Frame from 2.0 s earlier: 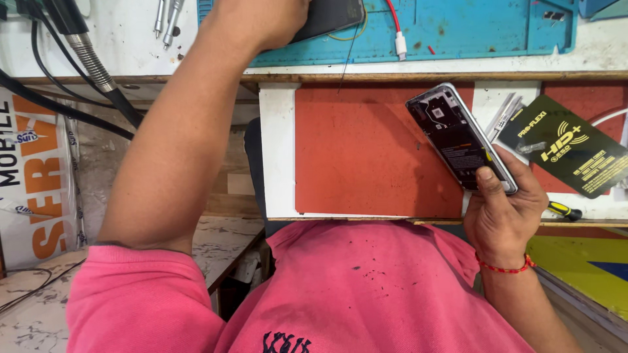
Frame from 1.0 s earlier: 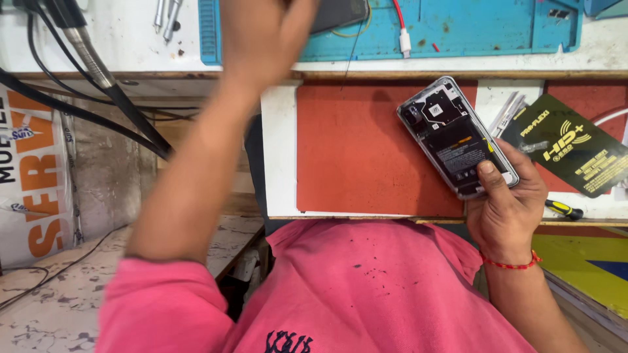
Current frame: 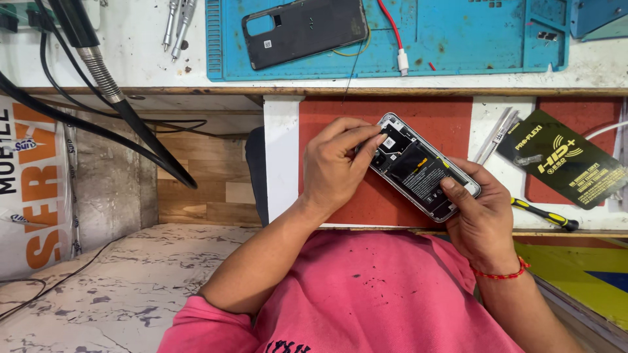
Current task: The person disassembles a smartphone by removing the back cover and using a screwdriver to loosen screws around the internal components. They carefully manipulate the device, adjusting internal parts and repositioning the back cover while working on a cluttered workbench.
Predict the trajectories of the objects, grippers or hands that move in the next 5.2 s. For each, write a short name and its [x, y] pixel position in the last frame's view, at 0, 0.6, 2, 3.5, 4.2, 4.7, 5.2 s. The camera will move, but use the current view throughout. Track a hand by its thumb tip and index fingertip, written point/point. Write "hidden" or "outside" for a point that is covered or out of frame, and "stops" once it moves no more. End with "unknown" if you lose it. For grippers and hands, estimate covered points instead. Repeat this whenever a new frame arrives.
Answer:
smartphone with back cover removed: [422, 168] [421, 169] [414, 172] [407, 167] [420, 170] [392, 169] [385, 169]
left hand: [381, 138]/[379, 126] [385, 133]/[384, 125] [336, 70]/[331, 65] [410, 167]/[409, 154] [422, 177]/[423, 164] [395, 166]/[395, 152] [385, 172]/[384, 147]
right hand: [449, 181]/[445, 162] [444, 183]/[442, 164] [443, 183]/[440, 164] [432, 150]/[483, 141] [456, 149]/[499, 130] [441, 126]/[478, 106] [349, 36]/[358, 19]

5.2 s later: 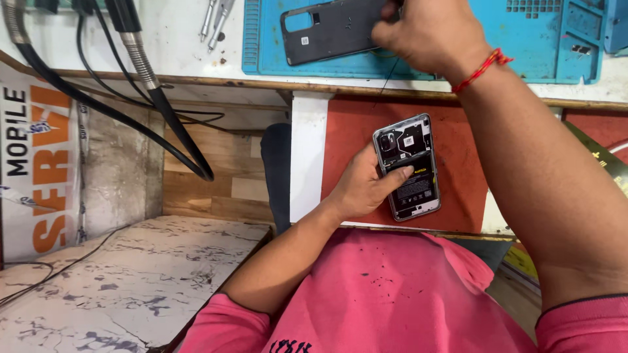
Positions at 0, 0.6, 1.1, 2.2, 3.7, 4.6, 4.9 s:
smartphone with back cover removed: [407, 168] [409, 169] [409, 170] [427, 159] [434, 159] stops
yellow and black screwdriver: [601, 226] [601, 226] [601, 226] [601, 226] [529, 207] [457, 187] [455, 186]
left hand: [408, 171]/[408, 146] [405, 177]/[406, 131] [401, 183]/[404, 134] [387, 160]/[382, 141] [399, 179]/[397, 164] [380, 170]/[388, 156] [384, 174]/[393, 157]
right hand: [383, 33]/[394, 16] [425, 154]/[425, 129] [405, 164]/[407, 145] [445, 186]/[448, 148] [525, 220]/[529, 211] [456, 192]/[478, 192] [452, 192]/[473, 192]

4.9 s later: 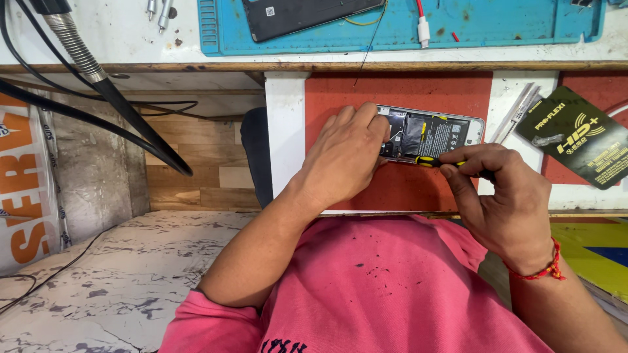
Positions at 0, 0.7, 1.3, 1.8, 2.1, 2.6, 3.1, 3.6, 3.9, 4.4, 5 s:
yellow and black screwdriver: [449, 164] [407, 158] [417, 155] [506, 156] [528, 165] [542, 160] [540, 158] [546, 158] [548, 157] [549, 156] [527, 169]
left hand: [373, 155]/[381, 136] [385, 163]/[384, 141] [384, 160]/[380, 142] [382, 151]/[379, 155] [382, 153]/[377, 156] [385, 154]/[376, 158] [392, 159]/[386, 156] [389, 153]/[383, 150] [385, 151]/[379, 151] [376, 166]/[382, 103] [373, 162]/[374, 117]
right hand: [447, 169]/[470, 167] [429, 173]/[434, 155] [442, 162]/[441, 146] [494, 164]/[515, 163] [512, 174]/[536, 175] [523, 168]/[547, 170] [520, 167]/[544, 171] [526, 164]/[549, 169] [531, 165]/[557, 169] [535, 172]/[548, 177] [413, 160]/[424, 147]

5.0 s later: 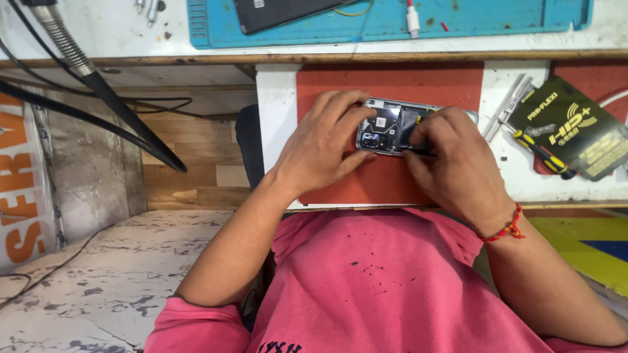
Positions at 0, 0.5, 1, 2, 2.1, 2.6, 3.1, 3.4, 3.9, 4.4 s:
smartphone with back cover removed: [414, 129] [417, 133] [420, 133] [423, 133] [422, 134] [420, 132] [419, 134] [421, 135] [439, 138] [437, 132]
left hand: [371, 158]/[371, 112] [374, 159]/[365, 131] [371, 162]/[376, 120] [369, 157]/[376, 128] [370, 162]/[375, 129] [360, 158]/[365, 133] [369, 162]/[377, 116] [367, 160]/[381, 117] [381, 176]/[352, 95] [358, 164]/[340, 89]
right hand: [411, 155]/[422, 141] [421, 162]/[440, 159] [403, 165]/[410, 152] [401, 163]/[403, 152] [400, 163]/[401, 153] [399, 161]/[401, 151] [457, 158]/[473, 146] [483, 164]/[508, 128] [478, 144]/[474, 142] [481, 144]/[475, 142]

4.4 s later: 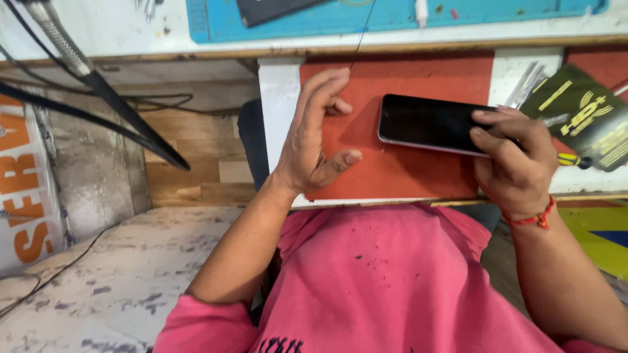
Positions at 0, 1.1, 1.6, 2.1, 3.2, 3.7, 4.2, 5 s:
smartphone with back cover removed: [442, 126] [343, 147] [349, 145] [352, 142] [397, 120] stops
yellow and black screwdriver: [561, 158] [561, 158] [561, 158] [561, 158] [561, 158] [549, 145] [567, 83] [517, 71]
left hand: [361, 159]/[342, 82] [296, 121]/[363, 106] [293, 112]/[365, 101] [293, 111]/[367, 98] [349, 131]/[347, 102] [402, 148]/[395, 110] [418, 151]/[423, 112] [416, 150]/[421, 112]
right hand: [487, 137]/[481, 135] [418, 124]/[421, 121] outside unknown

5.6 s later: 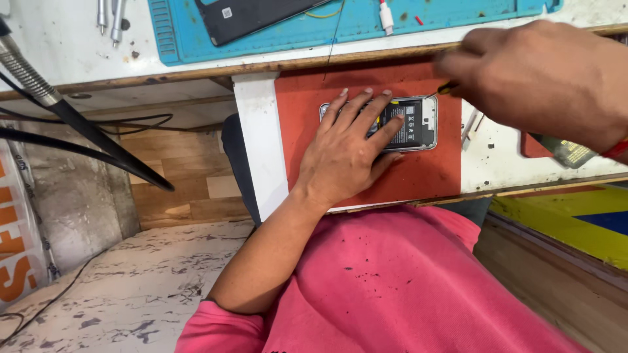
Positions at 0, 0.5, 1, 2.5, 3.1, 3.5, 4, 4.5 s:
yellow and black screwdriver: [453, 85] [474, 70] [469, 66] [465, 76] [522, 67] [544, 139] [527, 120] [518, 106]
left hand: [401, 156]/[400, 120] [401, 156]/[401, 122] [399, 157]/[399, 122] [399, 157]/[400, 121] [405, 110]/[409, 105] [405, 97]/[405, 96] [327, 14]/[321, 7] outside
right hand: [465, 92]/[467, 69] [458, 82]/[474, 63] [458, 77]/[474, 54] [464, 85]/[465, 73] [510, 83]/[517, 66] [532, 147]/[539, 139] [504, 132]/[515, 124] [498, 118]/[503, 109]

